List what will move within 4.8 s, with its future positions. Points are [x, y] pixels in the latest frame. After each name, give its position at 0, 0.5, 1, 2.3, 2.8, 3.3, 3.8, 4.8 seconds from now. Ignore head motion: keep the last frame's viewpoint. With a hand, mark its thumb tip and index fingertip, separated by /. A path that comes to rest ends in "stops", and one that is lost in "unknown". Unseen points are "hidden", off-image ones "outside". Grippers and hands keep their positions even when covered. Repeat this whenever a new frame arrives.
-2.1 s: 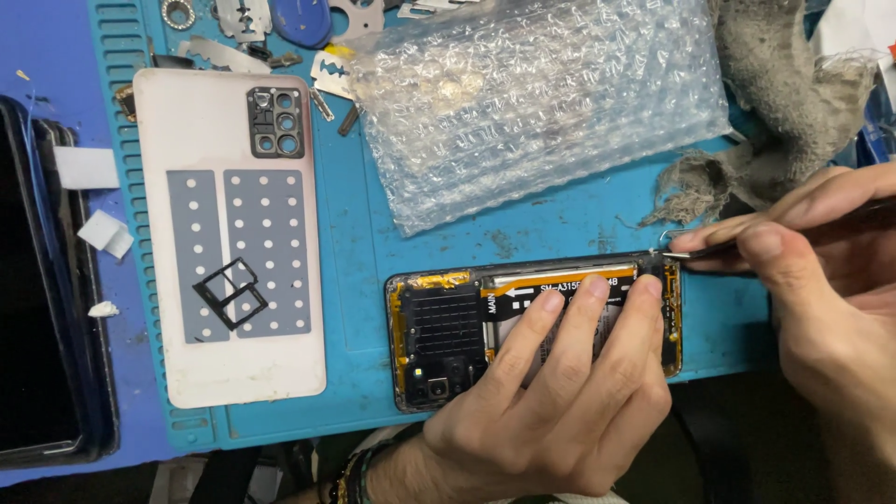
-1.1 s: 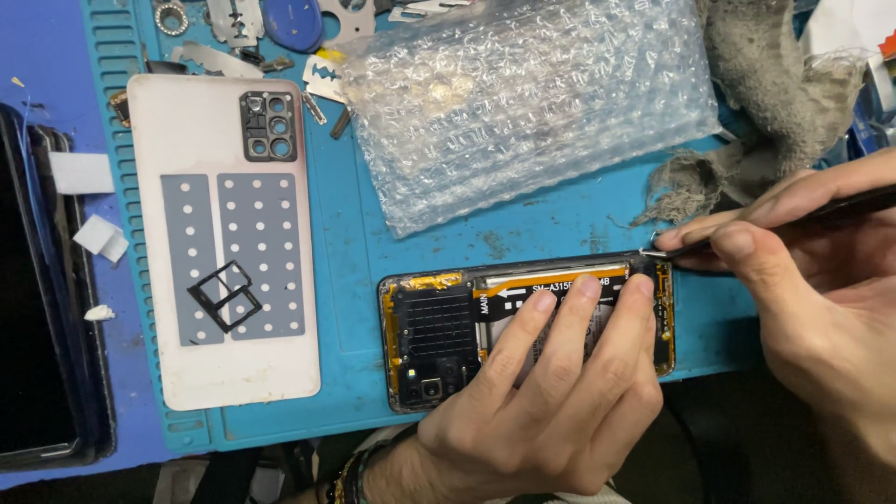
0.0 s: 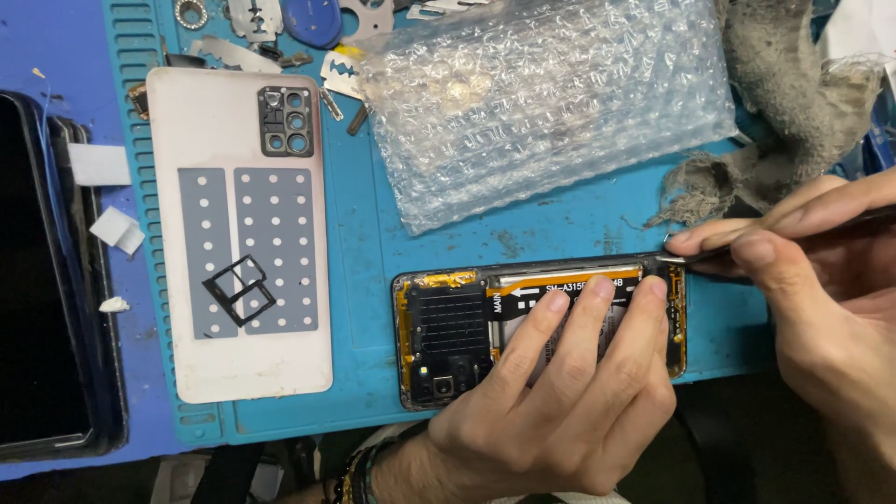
black tweezers: [792, 237] [790, 241] [784, 235] [777, 233] [770, 231] [781, 232] [748, 244] [717, 238]
left hand: [651, 339]/[648, 321] [646, 341]/[645, 319] [649, 337]/[647, 322] [641, 336]/[638, 320] [642, 334]/[636, 321] [643, 337]/[638, 321] [644, 341]/[634, 326] [547, 394]/[570, 372]
right hand: [753, 229]/[765, 225] [745, 232]/[785, 205] [734, 228]/[774, 201] [734, 225]/[774, 202] [714, 234]/[761, 202] [737, 226]/[765, 198] [683, 251]/[727, 227] [652, 236]/[684, 213]

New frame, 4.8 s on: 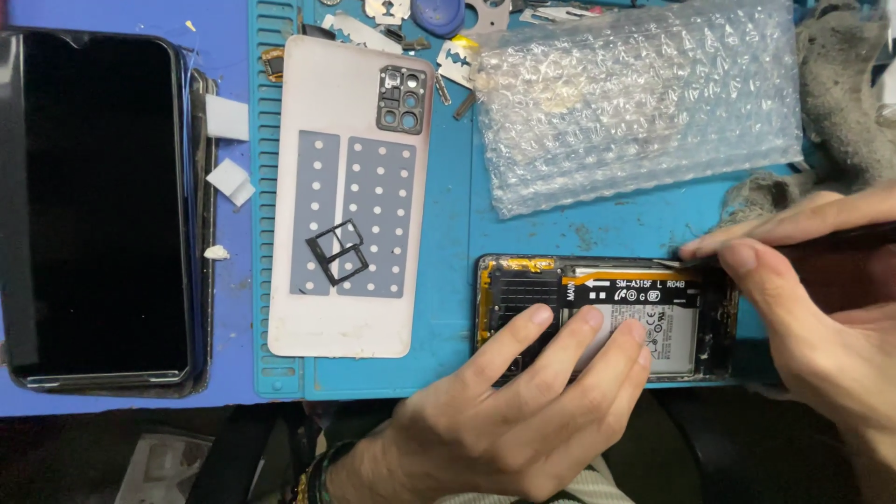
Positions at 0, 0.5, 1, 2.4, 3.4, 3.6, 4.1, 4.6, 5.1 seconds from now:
black tweezers: [790, 246] [765, 239] [719, 241] [698, 242] [700, 243] [696, 243] [696, 253] [700, 255] [705, 256]
left hand: [621, 373]/[648, 353] [617, 370]/[641, 345] [614, 368]/[636, 341] [610, 370]/[626, 348] [603, 371]/[625, 347] [602, 369]/[625, 348] [603, 365]/[621, 348] [606, 369]/[622, 348] [603, 374]/[623, 350]
right hand: [723, 241]/[760, 222] [697, 242]/[737, 215] [655, 249]/[701, 219] [641, 253]/[690, 218] [659, 239]/[684, 213] [648, 249]/[686, 212] [654, 260]/[684, 222] [654, 260]/[687, 229] [667, 261]/[692, 230]

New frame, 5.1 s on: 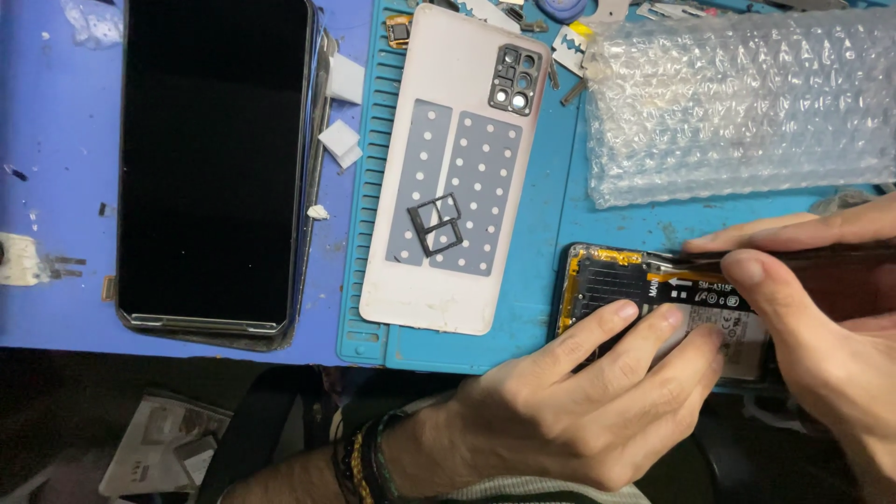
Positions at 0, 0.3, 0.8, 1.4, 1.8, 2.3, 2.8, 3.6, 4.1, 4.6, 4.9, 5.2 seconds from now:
black tweezers: [788, 256] [784, 255] [798, 299] [803, 292] [817, 402] [848, 299] [797, 252] [780, 242] [772, 243] [781, 249] [779, 247] [770, 247]
left hand: [687, 364]/[711, 342] [687, 365]/[712, 343] [687, 367]/[710, 349] [688, 366]/[715, 344] [716, 410]/[744, 421] [655, 463]/[621, 500] [665, 336]/[692, 303] [660, 325]/[676, 322] [659, 326]/[673, 320] [660, 324]/[676, 322] [659, 321]/[674, 321] [662, 329]/[675, 324]
right hand: [744, 258]/[777, 229] [731, 251]/[772, 224] [714, 282]/[723, 283] [747, 266]/[776, 262] [810, 386]/[821, 340] [832, 307]/[800, 274] [740, 245]/[791, 221] [709, 233]/[734, 224] [703, 242]/[734, 227] [727, 246]/[741, 240] [718, 243]/[734, 240] [710, 242]/[720, 242]

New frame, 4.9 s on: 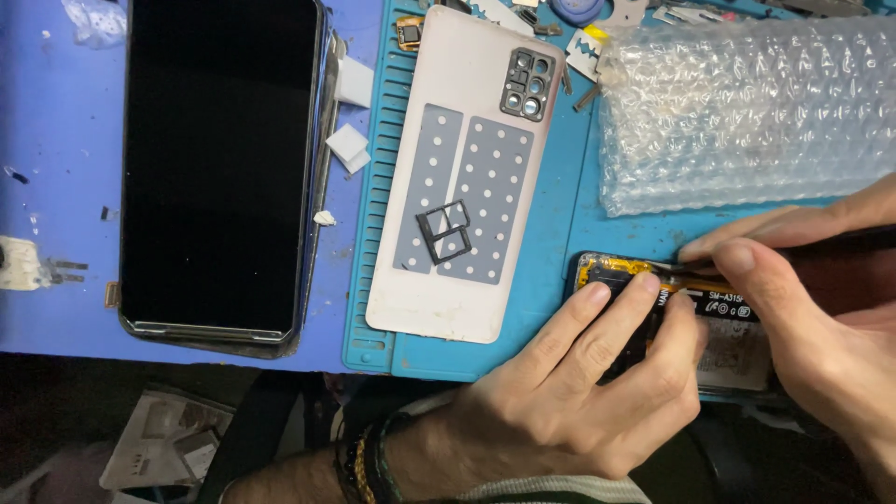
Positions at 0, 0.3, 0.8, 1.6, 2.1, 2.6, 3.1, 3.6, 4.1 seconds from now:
right hand: [728, 248]/[745, 245] [720, 247]/[730, 247] [731, 242]/[750, 237] [718, 249]/[781, 215] [725, 244]/[746, 234] [721, 241]/[753, 229] [726, 245]/[776, 218] [744, 260]/[778, 231] [730, 259]/[750, 252]

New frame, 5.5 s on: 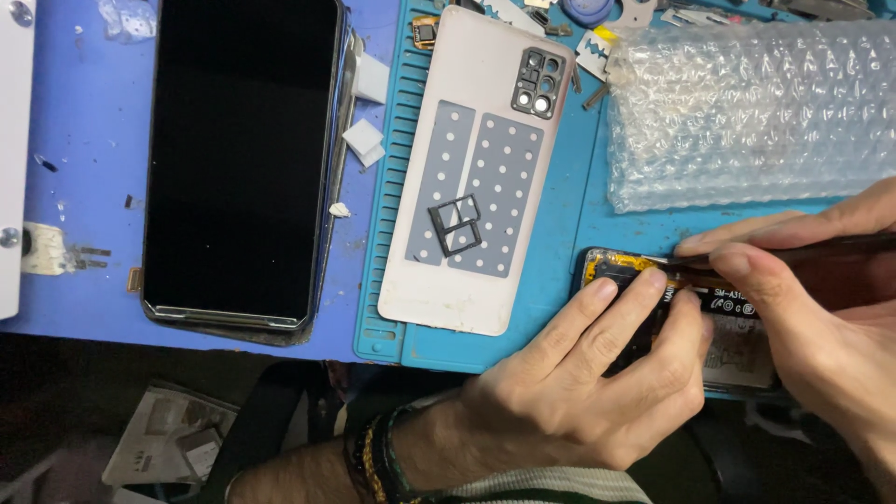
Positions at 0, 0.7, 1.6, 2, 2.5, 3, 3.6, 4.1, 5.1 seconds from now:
black tweezers: [790, 255] [772, 248] [800, 399] [846, 460] [790, 246] [768, 242] [776, 250] [770, 246] [772, 244]
left hand: [677, 333]/[692, 328] [682, 337]/[690, 327] [671, 386]/[678, 404] [672, 463]/[646, 478] [692, 383]/[697, 362] [667, 319]/[677, 312] [667, 321]/[678, 316] [673, 318]/[681, 313] [675, 318]/[679, 315]
right hand: [728, 246]/[753, 238] [702, 253]/[766, 231] [750, 413]/[789, 362] [837, 422]/[849, 420] [723, 253]/[777, 210] [704, 243]/[717, 234] [716, 251]/[698, 254] [702, 255]/[686, 253] [714, 247]/[735, 243]

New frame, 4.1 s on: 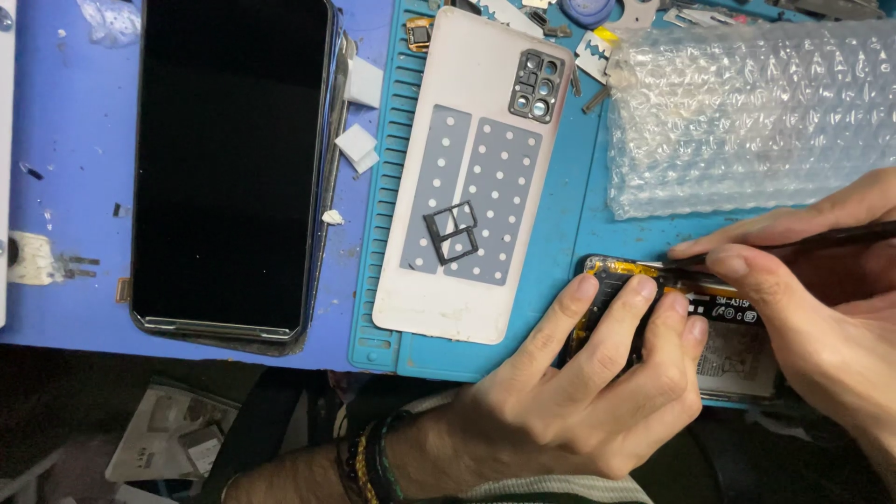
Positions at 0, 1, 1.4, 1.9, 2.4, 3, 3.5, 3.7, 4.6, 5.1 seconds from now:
black tweezers: [784, 246] [786, 244] [789, 259] [765, 247] [793, 254] [773, 252] [770, 241] [775, 238] [769, 247] [766, 248]
right hand: [712, 255]/[695, 253] [725, 247]/[747, 242] [718, 247]/[753, 242] [687, 251]/[757, 228] [719, 247]/[709, 263] [698, 258]/[764, 228] [703, 244]/[772, 210] [700, 239]/[759, 215] [702, 254]/[772, 217] [701, 254]/[771, 220]

